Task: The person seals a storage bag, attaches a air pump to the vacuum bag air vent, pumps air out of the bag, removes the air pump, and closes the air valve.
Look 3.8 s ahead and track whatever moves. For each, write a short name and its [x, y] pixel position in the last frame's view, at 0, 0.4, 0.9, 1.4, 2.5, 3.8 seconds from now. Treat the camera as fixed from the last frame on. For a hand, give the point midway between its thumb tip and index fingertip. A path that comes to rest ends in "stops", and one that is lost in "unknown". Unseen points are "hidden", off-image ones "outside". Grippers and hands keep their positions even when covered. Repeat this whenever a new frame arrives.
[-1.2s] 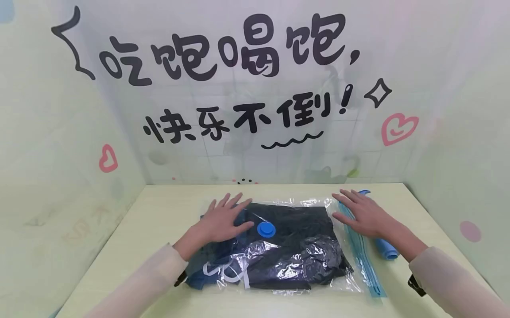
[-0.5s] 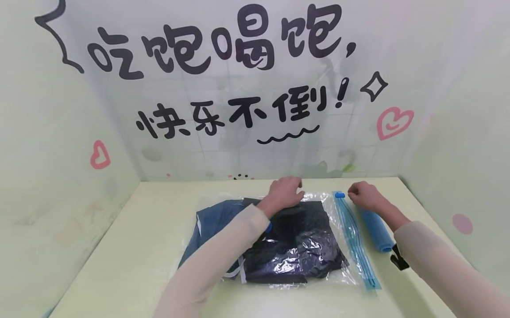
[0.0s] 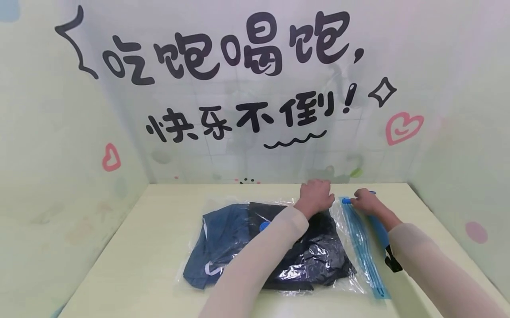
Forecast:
left hand: [321, 194] [326, 192] [331, 191] [333, 193] [333, 190] [334, 189]

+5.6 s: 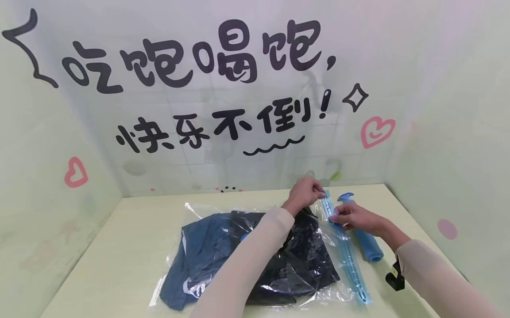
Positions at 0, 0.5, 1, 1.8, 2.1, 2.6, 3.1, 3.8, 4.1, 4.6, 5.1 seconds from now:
small blue slider clip: [332, 219] [335, 222] [335, 224] [337, 230] [338, 235] [342, 241] [344, 248] [347, 258] [350, 264] [352, 274] [354, 280]
right hand: [325, 220] [328, 225] [328, 226] [328, 232] [331, 237] [334, 243] [335, 250] [338, 259] [341, 266] [342, 278] [342, 285]

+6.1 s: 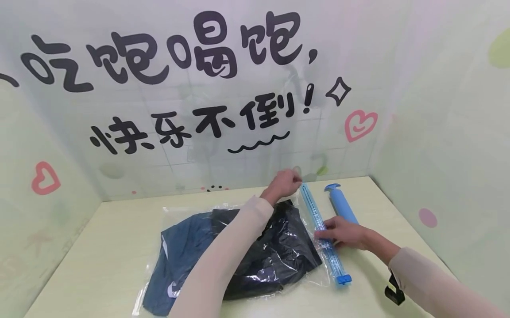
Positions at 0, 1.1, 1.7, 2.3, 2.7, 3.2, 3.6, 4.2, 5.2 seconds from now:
clear vacuum bag with clothes: [241, 252] [245, 250] [247, 242] [243, 243] stops
left hand: [294, 182] [227, 238] unknown
right hand: [309, 237] [307, 214] [305, 208] [263, 220] [249, 235] [227, 227] stops

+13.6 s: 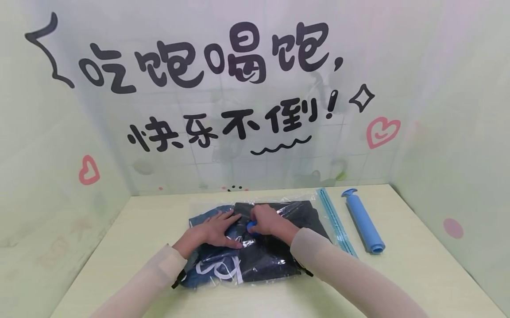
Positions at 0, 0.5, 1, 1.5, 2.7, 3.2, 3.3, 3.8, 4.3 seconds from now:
round blue valve cap: [252, 226] [252, 228] [255, 224] [289, 202] [377, 208] [375, 215] [375, 216] stops
right hand: [243, 227] [246, 228] [248, 225] [280, 205] [368, 211] [368, 218] [367, 218] [360, 203] [350, 209]

